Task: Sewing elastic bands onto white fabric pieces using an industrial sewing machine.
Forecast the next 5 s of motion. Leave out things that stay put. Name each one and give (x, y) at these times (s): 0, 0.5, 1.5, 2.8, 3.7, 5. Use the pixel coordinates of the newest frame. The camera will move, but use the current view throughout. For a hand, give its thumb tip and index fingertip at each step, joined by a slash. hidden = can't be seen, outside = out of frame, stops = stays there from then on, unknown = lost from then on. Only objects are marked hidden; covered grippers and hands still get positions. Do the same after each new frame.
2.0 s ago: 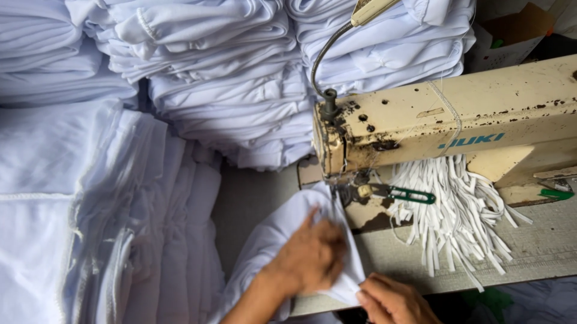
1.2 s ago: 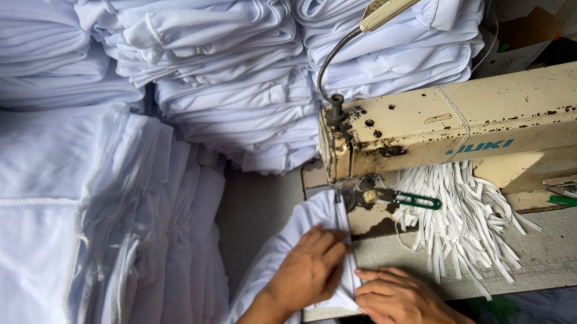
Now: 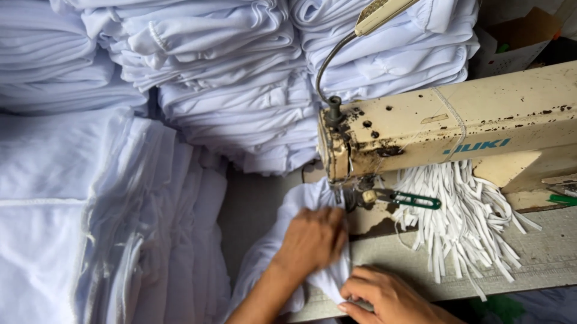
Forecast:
white fabric piece: (284, 238) (302, 267) (304, 230) (291, 237) (295, 250) (281, 209)
left hand: (351, 234)/(343, 224) (365, 323)/(369, 305) (321, 230)/(319, 218) (335, 239)/(343, 218) (341, 276)/(350, 250) (312, 202)/(310, 193)
right hand: (344, 304)/(350, 299) (370, 296)/(362, 261) (351, 241)/(344, 240) (349, 279)/(349, 277) (364, 317)/(357, 313) (322, 257)/(310, 224)

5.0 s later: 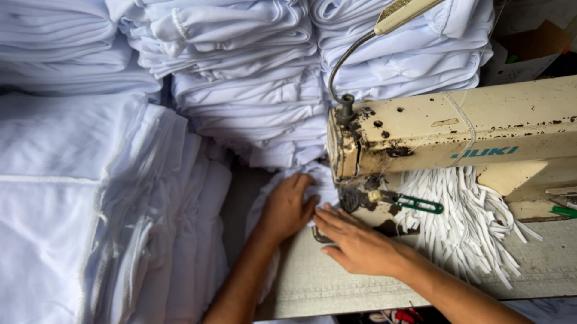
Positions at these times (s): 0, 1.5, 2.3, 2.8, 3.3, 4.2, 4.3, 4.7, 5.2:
white fabric piece: hidden outside outside outside outside (365, 269) (364, 268) (364, 259) (360, 265)
left hand: (316, 197)/(315, 187) outside outside outside outside/(232, 298) (337, 213)/(339, 209) (335, 207)/(336, 203) (332, 197)/(333, 190) (342, 261)/(346, 244)
right hand: (323, 252)/(313, 218) outside/(333, 310) unknown

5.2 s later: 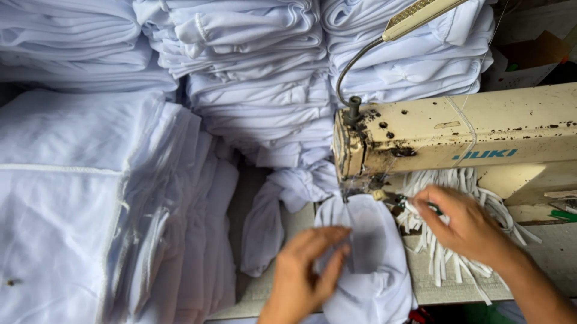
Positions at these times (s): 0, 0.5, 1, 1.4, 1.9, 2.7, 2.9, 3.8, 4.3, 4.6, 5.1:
white elastic band: (411, 208) (389, 300) (341, 266) (345, 269) (353, 309) (351, 235) (352, 237) (351, 226) (362, 221) (358, 220) (352, 219)
left hand: (346, 249)/(349, 233) (368, 311)/(371, 316) (248, 282)/(248, 280) (259, 261)/(263, 259) (355, 284)/(357, 260) (346, 208)/(345, 208) (346, 215)/(344, 213) (335, 213)/(342, 211) (351, 225)/(356, 204) (379, 227)/(357, 196) (363, 222)/(356, 204)
right hand: (415, 212)/(414, 213) (384, 302)/(383, 302) (447, 270)/(439, 264) (439, 250)/(430, 242) (355, 296)/(358, 287) (356, 210)/(356, 209) (353, 218)/(355, 218) (367, 211)/(355, 211) (418, 207)/(419, 195) (536, 203)/(541, 197) (420, 216)/(417, 198)

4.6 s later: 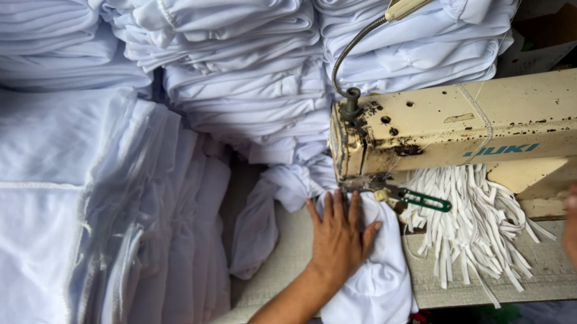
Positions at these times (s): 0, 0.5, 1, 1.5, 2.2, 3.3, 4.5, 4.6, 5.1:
white fabric piece: (370, 261) (362, 264) (334, 260) (336, 259) (339, 264) (298, 250) (288, 246) (284, 244) (283, 241)
white elastic band: (357, 217) (351, 215) (345, 214) (348, 216) hidden hidden hidden hidden hidden
green thread snips: (419, 199) (419, 199) (400, 191) (369, 192) hidden (422, 194) stops
left hand: (379, 224)/(356, 190) (362, 219)/(355, 199) (343, 216)/(345, 206) (345, 216)/(354, 205) (344, 260)/(345, 237) (359, 285)/(350, 283) (334, 224)/(343, 206) (326, 216)/(336, 202) (330, 264)/(331, 255)
right hand: (545, 191)/(551, 184) (423, 210)/(420, 191) (395, 189)/(394, 182) (366, 200)/(379, 201) (390, 238)/(388, 197) (372, 292)/(373, 300) (361, 252)/(352, 248) (357, 236)/(348, 232) (357, 257)/(345, 230)

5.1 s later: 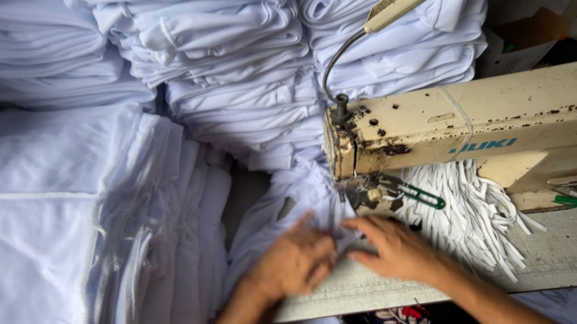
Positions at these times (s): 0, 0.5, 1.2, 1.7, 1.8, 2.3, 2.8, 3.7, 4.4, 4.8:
white fabric piece: (284, 245) (295, 251) (289, 257) (287, 244) (282, 241) (291, 234) (302, 253) (303, 257) (294, 251) (288, 238)
left hand: (329, 265)/(330, 256) (349, 256)/(342, 246) (356, 268)/(346, 264) (335, 232)/(343, 216) (329, 225)/(337, 215) (359, 255)/(347, 250) (353, 287)/(345, 282) (374, 321)/(365, 297) (343, 265)/(349, 252) (337, 236)/(342, 215)
right hand: (356, 257)/(343, 232) (372, 299)/(373, 307) (368, 301)/(363, 302) (358, 254)/(350, 250) (353, 238)/(347, 238) (349, 268)/(354, 263) (374, 293)/(376, 304) (371, 285)/(375, 295) (364, 305)/(361, 304) (358, 260)/(352, 256)

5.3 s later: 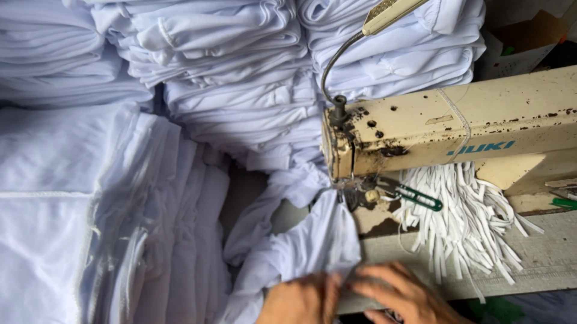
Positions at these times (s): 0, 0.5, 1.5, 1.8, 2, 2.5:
white fabric piece: (302, 248) (310, 254) (287, 233) (290, 229) (290, 238) (288, 237)
left hand: (334, 276)/(321, 283) (356, 313)/(350, 315) (330, 227)/(344, 209) (325, 268)/(332, 264) (351, 266)/(331, 274) (330, 255)/(351, 235)
right hand: (369, 303)/(350, 278) (372, 322)/(358, 297) (351, 260)/(350, 259) (355, 256)/(341, 249) (359, 310)/(351, 302) (359, 286)/(354, 283)

